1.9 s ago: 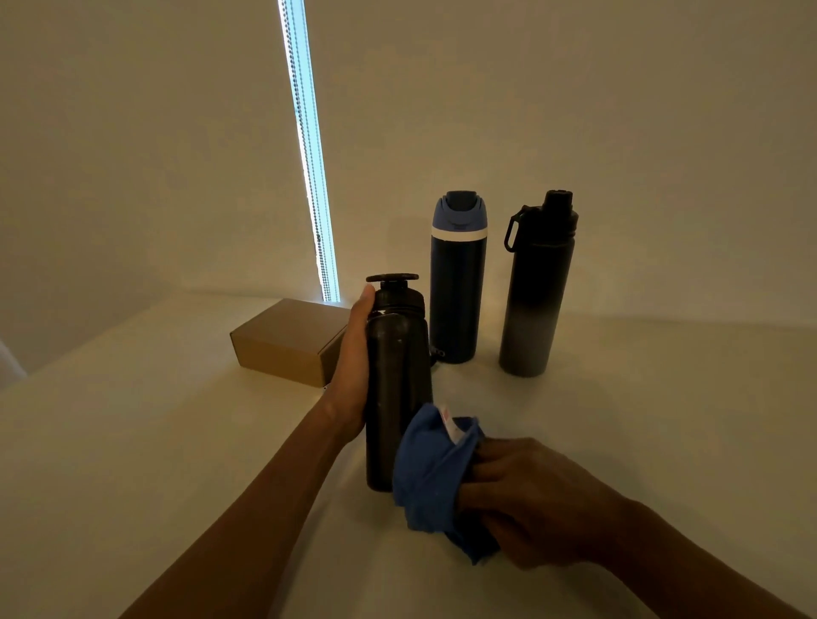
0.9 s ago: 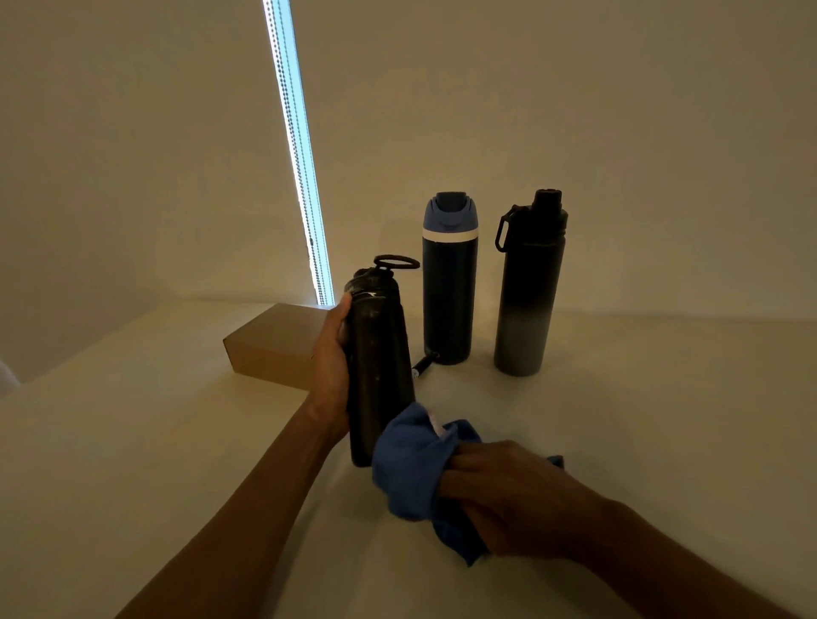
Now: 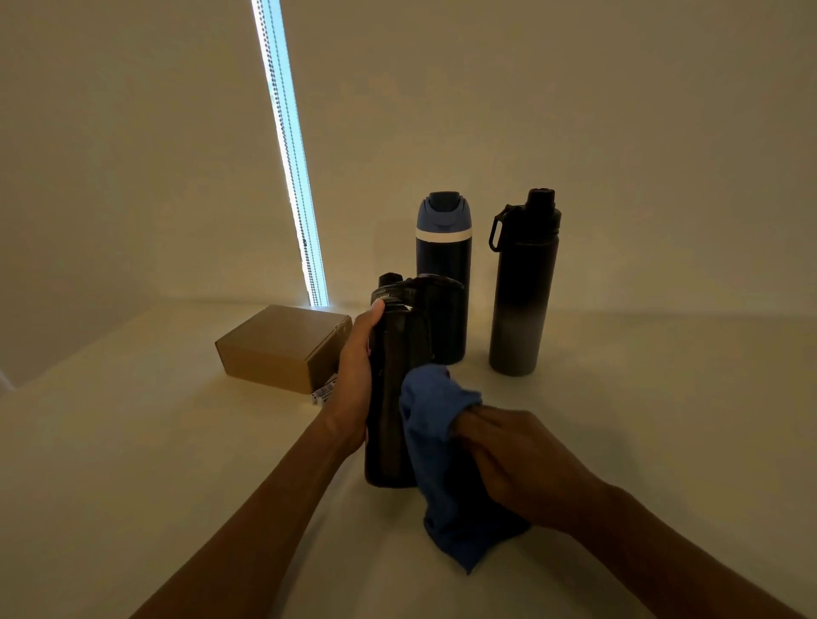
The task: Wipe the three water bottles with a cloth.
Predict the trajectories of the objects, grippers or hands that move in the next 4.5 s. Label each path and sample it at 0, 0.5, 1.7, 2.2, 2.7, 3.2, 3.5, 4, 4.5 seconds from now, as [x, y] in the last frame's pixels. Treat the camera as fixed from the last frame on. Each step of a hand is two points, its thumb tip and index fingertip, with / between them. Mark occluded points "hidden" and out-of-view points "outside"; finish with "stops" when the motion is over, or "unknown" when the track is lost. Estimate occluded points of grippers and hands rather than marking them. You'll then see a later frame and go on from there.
black water bottle with colorful letters: [396, 380] [421, 389] [419, 383] [418, 379] [419, 344] [447, 330] [478, 355] stops
blue cloth: [449, 466] [483, 435] [456, 457] [455, 441] [481, 439] [489, 391] [485, 386] [473, 305] [528, 326]
left hand: [383, 316]/[410, 335] [400, 317]/[428, 317] [391, 320]/[421, 321] [396, 317]/[424, 332] [393, 310]/[390, 283] [434, 344]/[431, 315] [432, 340]/[430, 338] [419, 329]/[428, 331] [449, 349]/[462, 352]
right hand: [456, 461]/[438, 417] [495, 356]/[484, 370] [470, 450]/[450, 439] [464, 417]/[447, 421] [511, 360]/[489, 362] [515, 301]/[501, 285] [529, 303]/[511, 296] [588, 234]/[555, 245] [649, 274]/[614, 263]

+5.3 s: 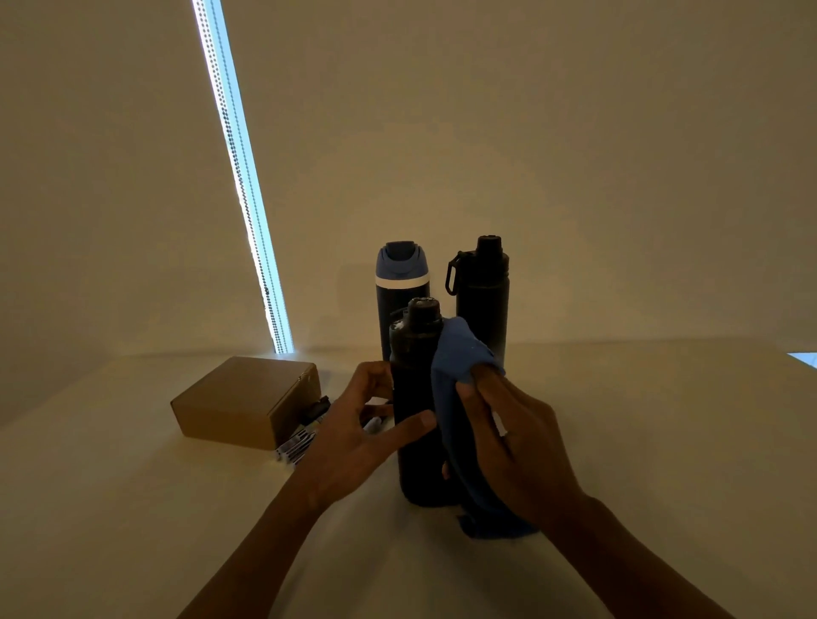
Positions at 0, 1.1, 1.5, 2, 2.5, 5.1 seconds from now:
black water bottle with colorful letters: [423, 403] [447, 407] [436, 404] [429, 403] [414, 401] [367, 369]
blue cloth: [465, 428] [497, 437] [476, 430] [468, 430] [481, 434] [438, 417]
left hand: [428, 415]/[406, 370] [458, 431]/[451, 368] [424, 414]/[419, 374] [426, 408]/[409, 361] [427, 447]/[407, 367] [386, 396]/[356, 329]
right hand: [469, 397]/[456, 377] [490, 364]/[478, 357] [476, 396]/[467, 383] [471, 402]/[460, 385] [483, 388]/[472, 373] [438, 448]/[415, 431]

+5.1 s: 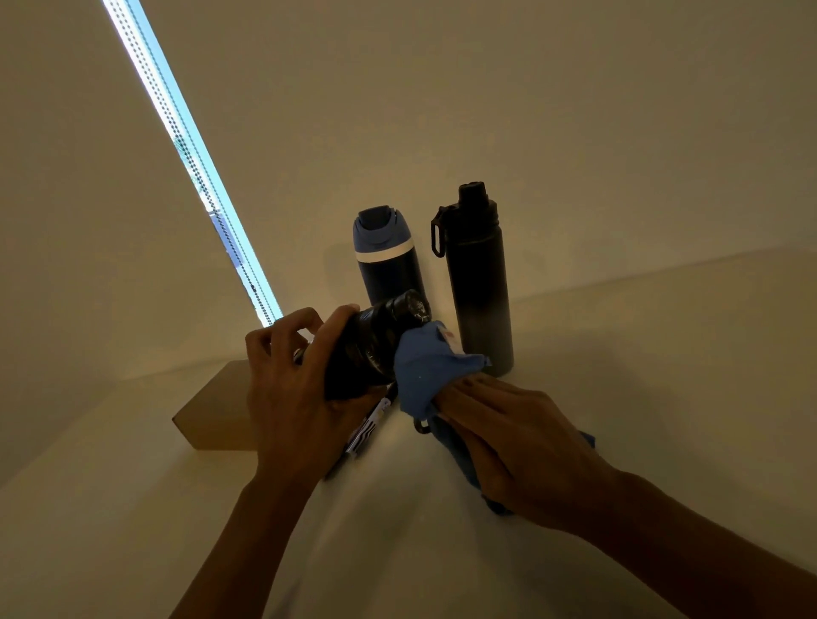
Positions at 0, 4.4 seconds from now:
black water bottle with colorful letters: [351, 357] [392, 381]
blue cloth: [440, 396] [463, 379]
left hand: [383, 380]/[338, 315] [413, 383]/[387, 327]
right hand: [443, 430]/[419, 413] [479, 425]/[459, 376]

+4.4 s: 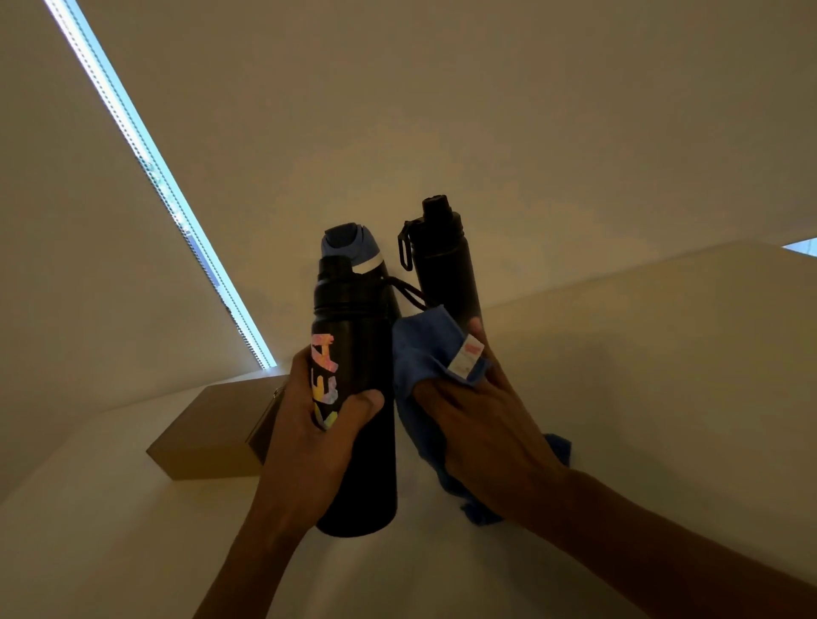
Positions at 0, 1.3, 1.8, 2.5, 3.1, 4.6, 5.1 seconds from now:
black water bottle with colorful letters: [355, 398] [382, 428] [372, 439] [369, 419] [367, 403] hidden hidden
blue cloth: [431, 389] [449, 394] [460, 395] [476, 416] [441, 388] [424, 411] [434, 416]
left hand: [376, 400]/[349, 344] [412, 440]/[390, 363] [396, 459]/[367, 369] unknown
right hand: [450, 434]/[427, 386] [464, 368]/[434, 322] [469, 364]/[438, 316] [493, 344]/[466, 328] [449, 400]/[421, 352] [445, 399]/[409, 369] [450, 400]/[441, 357]

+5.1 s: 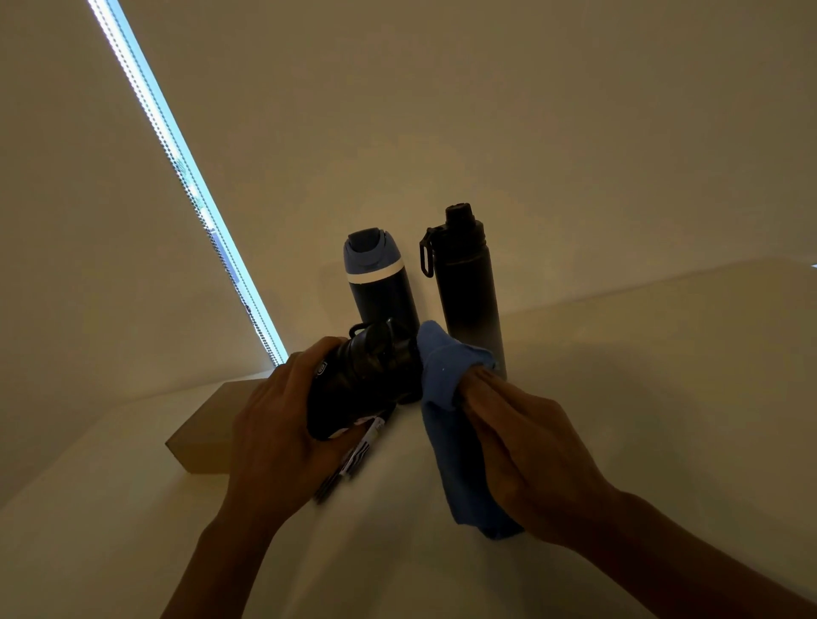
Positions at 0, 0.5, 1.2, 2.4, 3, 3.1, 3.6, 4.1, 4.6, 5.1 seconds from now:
black water bottle with colorful letters: hidden [347, 389] [350, 393] [342, 407] [365, 407] [369, 406] [413, 422] [418, 426] [422, 425] [428, 423]
blue cloth: [453, 424] [453, 428] [448, 422] [458, 461] [479, 442] [479, 440] [489, 433] [487, 436] [488, 433] [501, 442]
right hand: [470, 409]/[462, 365] [453, 447]/[443, 380] [468, 402]/[442, 364] [433, 413]/[444, 390] [470, 373]/[470, 355] [470, 381]/[467, 356] [463, 371]/[473, 336] [457, 368]/[484, 331] [460, 357]/[493, 329] [498, 330]/[510, 350]

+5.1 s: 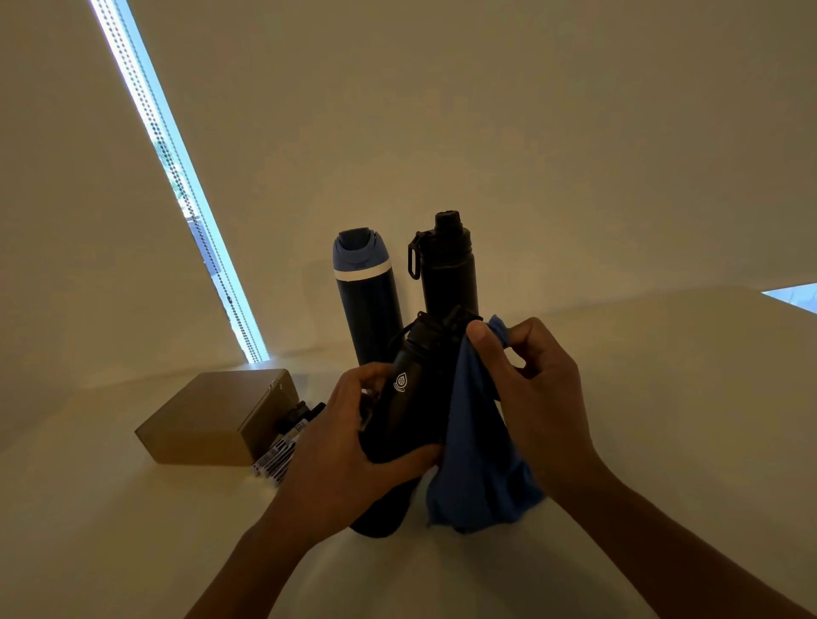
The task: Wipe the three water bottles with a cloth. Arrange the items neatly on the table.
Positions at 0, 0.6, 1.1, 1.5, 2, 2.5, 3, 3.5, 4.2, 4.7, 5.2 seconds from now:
black water bottle with colorful letters: [408, 419] [398, 403] [322, 358] [343, 351] [326, 352] [376, 377] [486, 335] [546, 314] [543, 308] stops
blue cloth: [476, 440] [452, 426] [431, 465] [425, 506] [419, 525] [440, 545] stops
left hand: [436, 456]/[395, 372] [386, 399]/[391, 386] [312, 357]/[305, 345] [352, 364]/[314, 337] [340, 365]/[300, 337] [388, 395]/[350, 349] [396, 413]/[397, 399] [400, 419]/[401, 411] [392, 420]/[394, 414] [358, 420]/[353, 411] [268, 422]/[261, 404]
right hand: [480, 333]/[490, 353] [427, 384]/[426, 359] [400, 436]/[395, 409] [397, 461]/[384, 465] [386, 509]/[381, 502] [385, 478]/[411, 376] [462, 384]/[507, 326] [512, 347]/[575, 314] [521, 358]/[576, 326] [491, 384]/[506, 378] [343, 460]/[346, 425]

